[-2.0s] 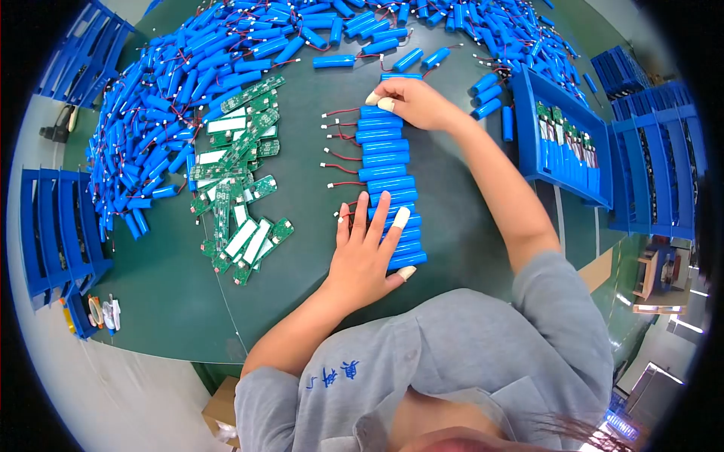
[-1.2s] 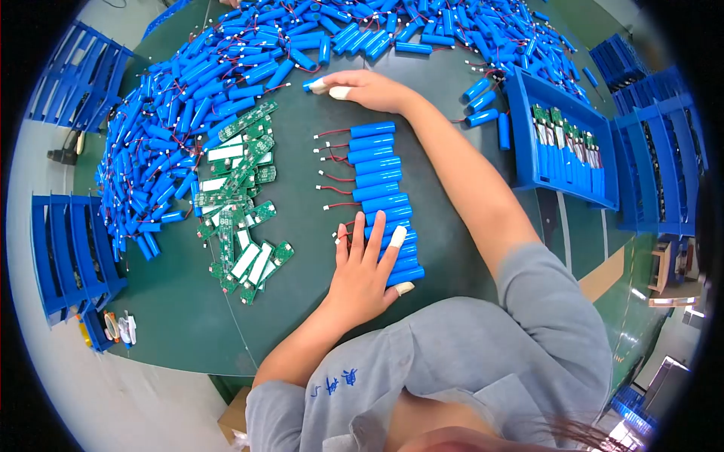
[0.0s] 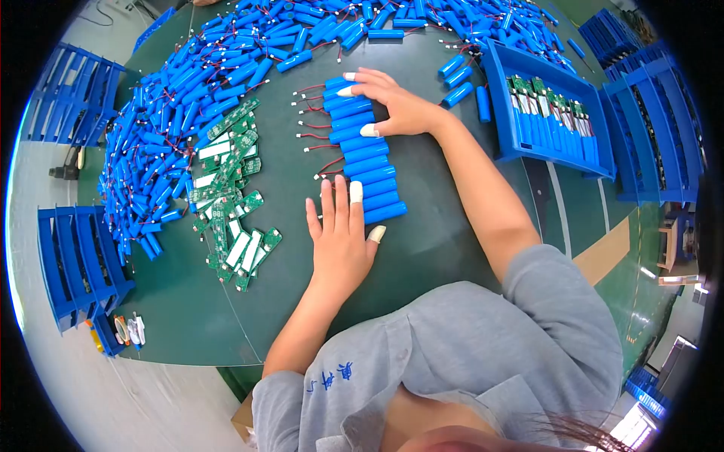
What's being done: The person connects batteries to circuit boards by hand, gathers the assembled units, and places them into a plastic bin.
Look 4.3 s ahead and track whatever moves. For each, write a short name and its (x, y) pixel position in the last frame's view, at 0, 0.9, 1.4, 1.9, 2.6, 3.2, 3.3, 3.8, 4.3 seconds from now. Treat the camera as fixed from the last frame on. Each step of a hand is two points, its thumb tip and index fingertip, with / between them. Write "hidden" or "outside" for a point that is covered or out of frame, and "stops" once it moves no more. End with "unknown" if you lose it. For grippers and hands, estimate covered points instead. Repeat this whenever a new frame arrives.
blue battery with wire lead: (342, 82) (330, 71) stops
blue battery with wire lead: (457, 95) (457, 95) (461, 97) (394, 229) (382, 187) (382, 187) (382, 187) (389, 195) (396, 203)
green circuit board with white strip: hidden hidden hidden hidden hidden hidden hidden (215, 152) (377, 250)
left hand: (378, 228)/(354, 184) (370, 227)/(349, 190) (373, 220)/(353, 185) (372, 258)/(349, 226) (372, 233)/(357, 196) (372, 202)/(350, 162) (326, 184)/(309, 154) (231, 165)/(223, 148) (347, 240)/(345, 226)
right hand: (365, 131)/(344, 94) (383, 177)/(354, 130) (457, 104)/(451, 89) (402, 239)/(391, 231) (355, 104)/(356, 74) (327, 62)/(325, 47) (343, 56)/(344, 41) (352, 203)/(349, 195) (384, 207)/(379, 201)

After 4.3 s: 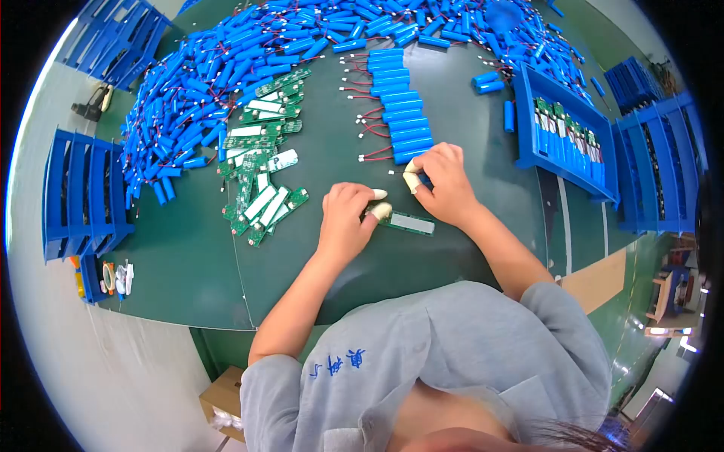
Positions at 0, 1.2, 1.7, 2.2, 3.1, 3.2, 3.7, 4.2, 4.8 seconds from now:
blue battery with wire lead: (428, 179) hidden hidden hidden (437, 232) stops
blue battery with wire lead: (412, 156) (412, 156) (412, 156) (412, 156) (412, 156) (413, 156) (420, 156) (434, 154) (529, 122)
green circuit board with white strip: (269, 214) (269, 214) (269, 214) (269, 214) (269, 214) (271, 213) (311, 200) (397, 209) (405, 209)
left hand: (375, 207)/(377, 193) (369, 215)/(380, 208) (372, 217)/(371, 204) (370, 215)/(374, 201) (272, 230)/(256, 215) (269, 238)/(256, 224) (301, 225)/(291, 205) (377, 225)/(381, 210) (382, 226)/(387, 209)
right hand: (416, 181)/(414, 172) (411, 203)/(407, 205) (400, 207)/(399, 205) (400, 210)/(396, 206) (394, 205)/(391, 197) (391, 176)/(389, 167) (404, 163)/(401, 158) (419, 150)/(419, 148) (556, 105)/(560, 95)

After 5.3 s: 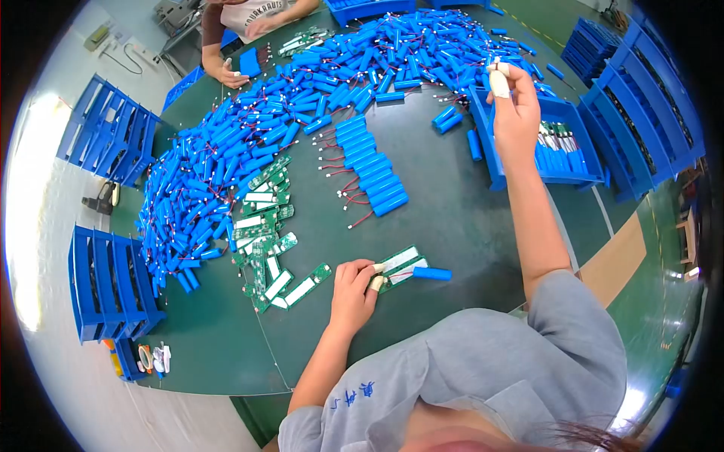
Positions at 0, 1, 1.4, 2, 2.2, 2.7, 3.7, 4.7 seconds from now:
left hand: (376, 282)/(379, 268) (381, 284)/(377, 268) (368, 254)/(370, 255) (367, 261)/(369, 256) (368, 264)/(367, 262) (365, 261)/(363, 255) (363, 272)/(361, 267) (361, 270)/(363, 263)
right hand: (493, 77)/(491, 67) (406, 202)/(402, 197) (388, 247)/(384, 241) (388, 254)/(381, 247) (392, 258)/(379, 253) (477, 112)/(468, 90) (398, 252)/(388, 249) (391, 264)/(385, 260)

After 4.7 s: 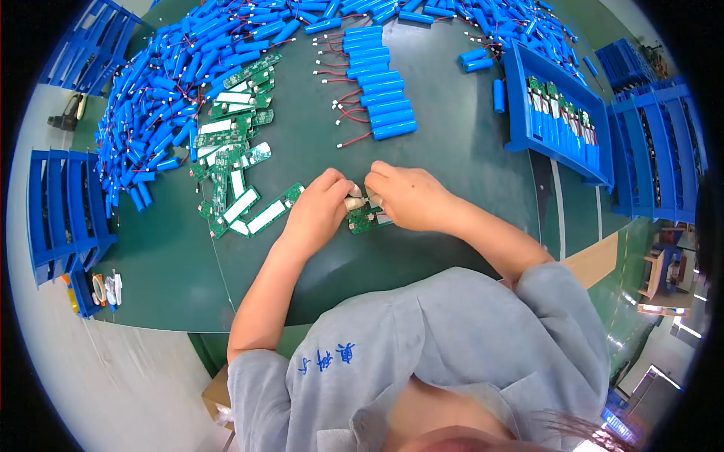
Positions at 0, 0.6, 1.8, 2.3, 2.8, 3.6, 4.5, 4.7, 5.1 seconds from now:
blue battery with wire lead: (395, 130) (395, 130) (395, 130) (409, 135) (401, 160) hidden hidden hidden (420, 180)
green circuit board with white strip: (274, 211) (274, 211) (279, 205) (335, 163) (374, 188) (367, 188) (350, 192) (365, 192) (365, 192)
green circuit board with white strip: (244, 159) (244, 159) (244, 159) (244, 159) (244, 159) (244, 159) (244, 159) (254, 150) (279, 128)
left hand: (345, 201)/(350, 193) (346, 199)/(350, 193) (285, 209)/(278, 183) (319, 158)/(299, 141) (356, 177)/(352, 167) (347, 186)/(352, 168) (346, 185)/(348, 179) (277, 151)/(278, 129) (262, 153)/(259, 135)
right hand: (384, 201)/(378, 195) (378, 194)/(374, 190) (372, 178)/(367, 170) (391, 145)/(390, 137) (383, 172)/(383, 167) (386, 174)/(382, 175) (374, 187)/(371, 183) (372, 181)/(371, 175) (363, 132)/(364, 125)

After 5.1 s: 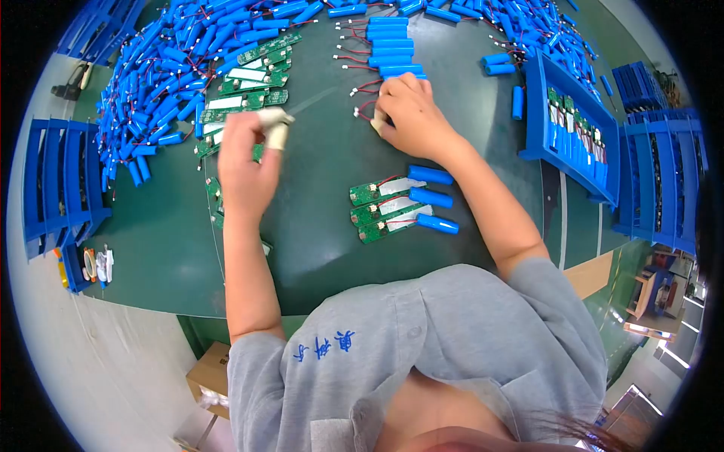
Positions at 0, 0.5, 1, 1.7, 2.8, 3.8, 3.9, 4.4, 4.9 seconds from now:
blue battery with wire lead: (425, 119) (442, 126) (440, 127) hidden hidden (430, 164) stops
blue battery with wire lead: (409, 102) (409, 102) (409, 102) (409, 102) (409, 102) hidden hidden (416, 124) hidden
green circuit board with white strip: (296, 110) (388, 157) (398, 159) (379, 175) (380, 179) stops
green circuit board with white strip: (251, 167) (251, 167) (251, 167) (251, 167) (251, 167) (286, 171) (286, 165) (374, 146) (377, 159)
left hand: (276, 134)/(275, 115) (346, 166)/(357, 157) (375, 174)/(382, 153) (356, 174)/(359, 161) (357, 171)/(369, 165) (287, 161)/(274, 130) (291, 151)/(275, 122) (346, 163)/(354, 143) (357, 150)/(355, 140)
right hand: (380, 123)/(383, 116) (423, 134)/(422, 126) (416, 137)/(414, 131) (406, 162)/(400, 161) (401, 163)/(400, 163) (374, 110)/(368, 103) (376, 111)/(371, 104) (397, 127)/(397, 118) (392, 145)/(389, 140)

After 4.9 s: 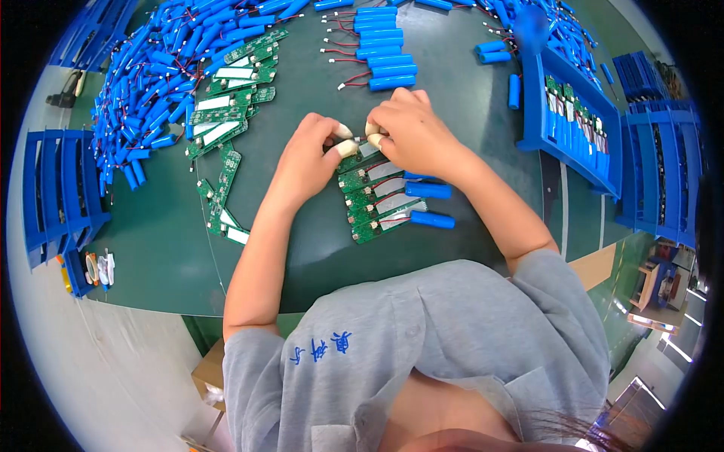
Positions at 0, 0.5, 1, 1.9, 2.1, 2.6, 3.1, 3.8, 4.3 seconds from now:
blue battery with wire lead: (393, 82) (393, 82) (393, 82) (374, 88) (372, 91) (387, 99) (381, 106) hidden hidden
green circuit board with white strip: (224, 185) (224, 185) (224, 185) (339, 117) (341, 122) (358, 133) (358, 133) (352, 139) (350, 143)
left hand: (345, 145)/(344, 135) (337, 152)/(347, 143) (333, 147)/(334, 143) (323, 138)/(320, 121) (321, 143)/(321, 125) (341, 122)/(337, 113) (336, 114)/(335, 113) (337, 136)/(340, 124) (328, 135)/(331, 130)
right hand: (382, 138)/(378, 133) (378, 142)/(371, 139) (367, 148)/(365, 145) (363, 95)/(355, 85) (364, 98)/(357, 93) (376, 109)/(368, 102) (373, 107)/(364, 101) (370, 123)/(366, 122) (363, 129)/(354, 127)

